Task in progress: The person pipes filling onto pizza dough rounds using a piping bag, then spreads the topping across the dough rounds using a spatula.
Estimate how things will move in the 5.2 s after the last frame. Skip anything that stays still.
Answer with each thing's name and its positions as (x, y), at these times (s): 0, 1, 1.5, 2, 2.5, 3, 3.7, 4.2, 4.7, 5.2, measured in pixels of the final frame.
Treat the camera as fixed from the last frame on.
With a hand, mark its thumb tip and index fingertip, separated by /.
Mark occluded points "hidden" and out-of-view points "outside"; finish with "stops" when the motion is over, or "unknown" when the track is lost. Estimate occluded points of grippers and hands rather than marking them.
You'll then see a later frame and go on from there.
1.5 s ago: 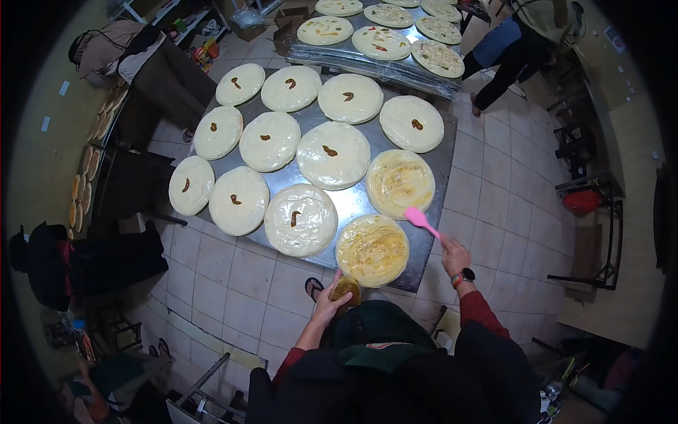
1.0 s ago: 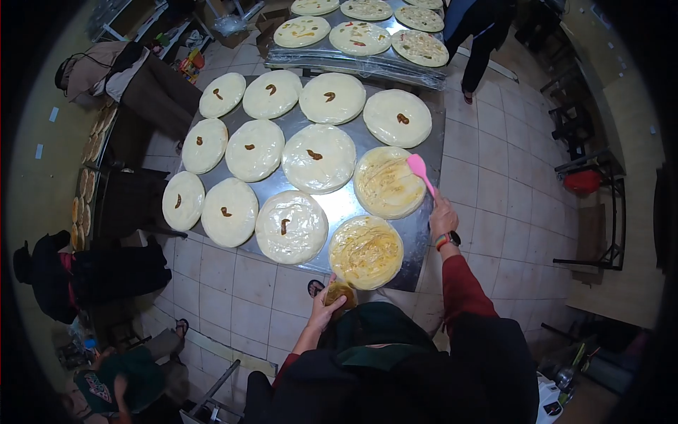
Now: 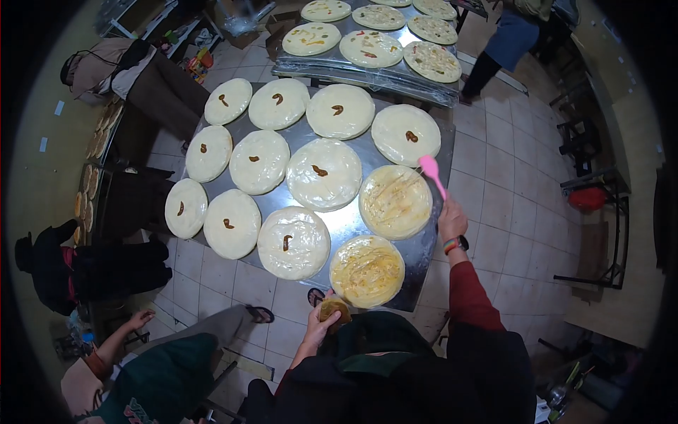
pink spatula: (435, 177) (408, 118) (399, 153) (402, 127) (421, 139) (425, 156) (419, 157) (440, 135) (424, 126) (403, 117)
piping bag of brown filling: (334, 310) (302, 314) (297, 311) (286, 311) (277, 310) (277, 311) (279, 314) (278, 310) (268, 299) (247, 287)
left hand: (340, 313)/(332, 295) (309, 312)/(296, 296) (305, 309)/(294, 295) unknown
right hand: (444, 204)/(443, 191) (426, 135)/(423, 127) (422, 164)/(415, 156) (422, 143)/(417, 137) (439, 156)/(436, 151) (444, 180)/(440, 170) (446, 180)/(444, 167) (447, 159)/(443, 151) (438, 149)/(435, 139) (423, 135)/(421, 130)

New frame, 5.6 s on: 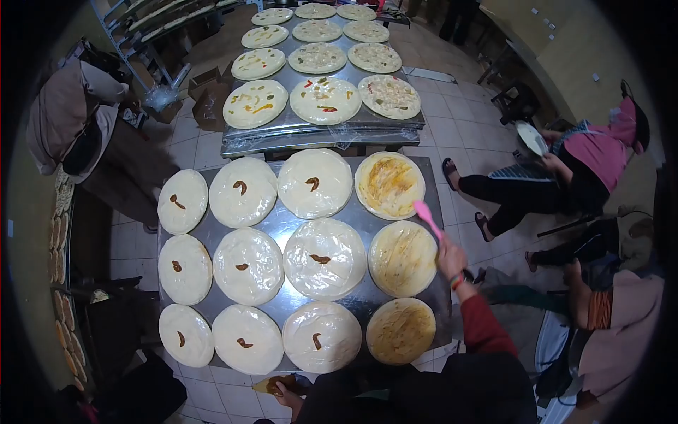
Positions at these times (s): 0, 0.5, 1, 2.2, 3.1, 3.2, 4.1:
pink spatula: (429, 220) (384, 204) (403, 220) (435, 187) (326, 244) (300, 272) (300, 289)
piping bag of brown filling: (283, 385) (279, 383) (279, 383) (312, 398) (249, 401) (241, 403) (233, 400)
left hand: (277, 382)/(276, 381) (272, 382)/(271, 380) (273, 381)/(272, 380) (305, 397)/(302, 397) (240, 400)/(240, 399) (231, 402)/(231, 400) (222, 397)/(225, 395)
right hand: (442, 244)/(442, 238) (400, 226)/(395, 215) (425, 239)/(421, 228) (451, 206)/(448, 198) (341, 271)/(339, 259) (325, 291)/(319, 279) (325, 305)/(325, 294)

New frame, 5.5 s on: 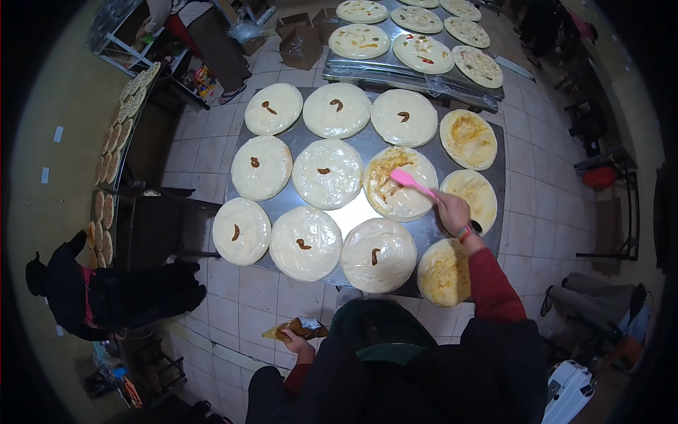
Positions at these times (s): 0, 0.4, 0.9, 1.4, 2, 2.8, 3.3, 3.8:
pink spatula: (413, 184) (430, 224) (439, 192) (404, 215) (426, 180) (437, 216) (390, 213) (404, 171)
piping bag of brown filling: (296, 330) (292, 325) (287, 319) (287, 316) (287, 320) (287, 319) (287, 319) (288, 327)
left hand: (284, 329)/(282, 329) (281, 325)/(279, 324) (277, 317)/(274, 316) stops
right hand: (438, 198)/(433, 190) (452, 236)/(446, 230) (446, 224)/(443, 212) (435, 236)/(429, 221) (439, 207)/(434, 193) (448, 246)/(448, 234) (414, 235)/(407, 224) (420, 198)/(415, 187)

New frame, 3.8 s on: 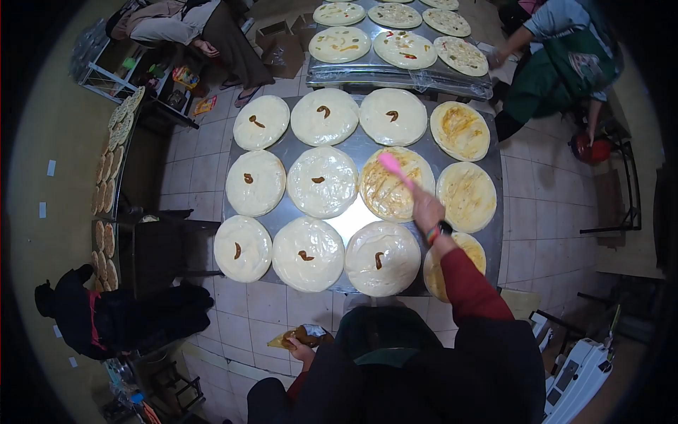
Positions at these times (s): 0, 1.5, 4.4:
pink spatula: (398, 172) (419, 215) (376, 205)
piping bag of brown filling: (300, 338) (298, 328) (248, 321)
left hand: (290, 338)/(288, 336) (287, 327)/(285, 328) (238, 319)/(239, 316)
right hand: (418, 197)/(411, 186) (447, 237)/(437, 224) (389, 227)/(392, 219)

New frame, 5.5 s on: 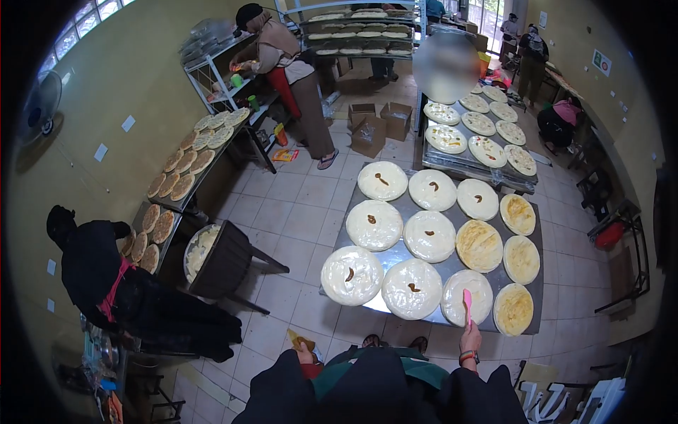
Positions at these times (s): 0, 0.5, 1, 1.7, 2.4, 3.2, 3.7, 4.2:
pink spatula: (468, 307) (467, 308) (467, 307) (467, 307) (456, 302) (462, 308) (459, 297) (473, 302)
piping bag of brown filling: (302, 342) (317, 342) stops
left hand: (303, 342)/(297, 345) (319, 344)/(313, 344) (317, 343)/(311, 343) stops

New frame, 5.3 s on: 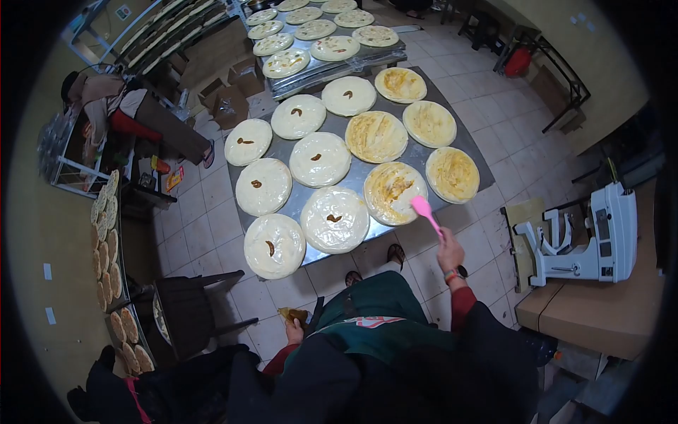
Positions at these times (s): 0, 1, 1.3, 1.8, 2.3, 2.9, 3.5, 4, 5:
pink spatula: (429, 216) (424, 182) (414, 229) (406, 222) (424, 224) (400, 201) stops
left hand: (296, 317)/(290, 316) (295, 315)/(289, 313) (296, 314)/(289, 312) (294, 311)/(287, 309) (296, 315)/(290, 314) (298, 316)/(295, 315) (301, 308)/(299, 310) (304, 302)/(304, 303) (307, 307)/(307, 307)
right hand: (441, 237)/(441, 229) (435, 200)/(433, 193) (427, 250)/(428, 240) (421, 242)/(421, 232) (432, 245)/(432, 237) (411, 220)/(411, 213) (403, 222)/(405, 218) (403, 222)/(401, 221) (405, 217)/(401, 219)

